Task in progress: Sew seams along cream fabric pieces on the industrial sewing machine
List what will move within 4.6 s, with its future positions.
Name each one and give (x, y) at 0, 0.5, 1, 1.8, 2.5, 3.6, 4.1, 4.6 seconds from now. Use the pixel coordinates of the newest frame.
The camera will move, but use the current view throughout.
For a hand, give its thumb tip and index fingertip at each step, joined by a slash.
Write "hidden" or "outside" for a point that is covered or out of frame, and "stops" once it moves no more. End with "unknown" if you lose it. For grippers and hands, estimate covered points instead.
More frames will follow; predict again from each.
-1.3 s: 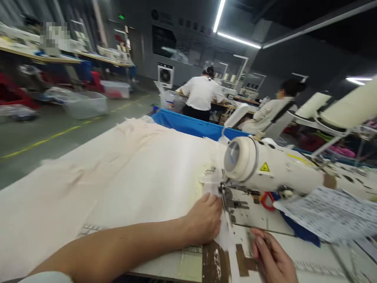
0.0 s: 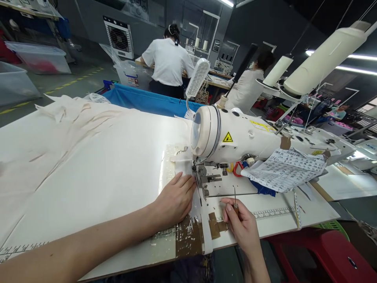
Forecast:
sheer cream fabric piece: (190, 179) (185, 169) (183, 165) (182, 158) (181, 155) (181, 150) stops
wooden-handled awl: (236, 207) (236, 206) (243, 206) (210, 211) (195, 208) hidden hidden hidden
left hand: (193, 197)/(197, 185) (193, 200)/(198, 187) (195, 200)/(198, 186) (190, 191)/(192, 182) (189, 190)/(194, 181) (185, 182)/(193, 174) (175, 187)/(183, 182) (170, 184)/(181, 181)
right hand: (227, 204)/(221, 203) (228, 204)/(221, 202) (234, 202)/(226, 198) (206, 208)/(200, 205) (195, 204)/(188, 198) unknown

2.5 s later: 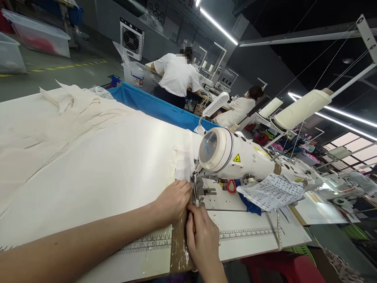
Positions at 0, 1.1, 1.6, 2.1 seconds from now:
left hand: (186, 200)/(191, 192) (184, 192)/(192, 185) (175, 196)/(183, 192) (172, 192)/(182, 191)

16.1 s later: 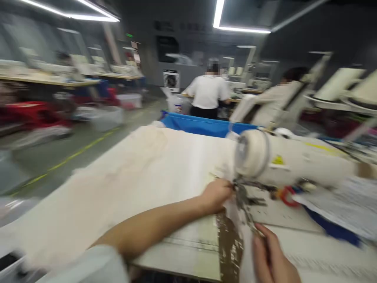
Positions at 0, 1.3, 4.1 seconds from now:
sheer cream fabric piece: (243, 236) (235, 215) (247, 266)
wooden-handled awl: hidden (246, 214) outside
left hand: (232, 204)/(232, 200) (237, 194)/(234, 196) (227, 196)/(237, 198)

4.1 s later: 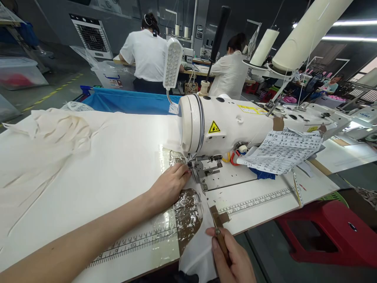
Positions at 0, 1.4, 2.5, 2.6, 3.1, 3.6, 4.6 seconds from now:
sheer cream fabric piece: (201, 232) (192, 216) (189, 204) (189, 204) (186, 201) stops
wooden-handled awl: (220, 237) (205, 203) (207, 198) (204, 195) (201, 190) stops
left hand: (179, 177)/(191, 174) (184, 182)/(192, 178) (187, 169)/(187, 174) (187, 168)/(187, 172) (187, 168)/(187, 172) (188, 168)/(187, 172) (182, 169)/(185, 171)
right hand: (214, 238)/(207, 233) (204, 205)/(196, 205) (208, 203)/(204, 191) (207, 198)/(202, 187) (205, 194)/(198, 186) stops

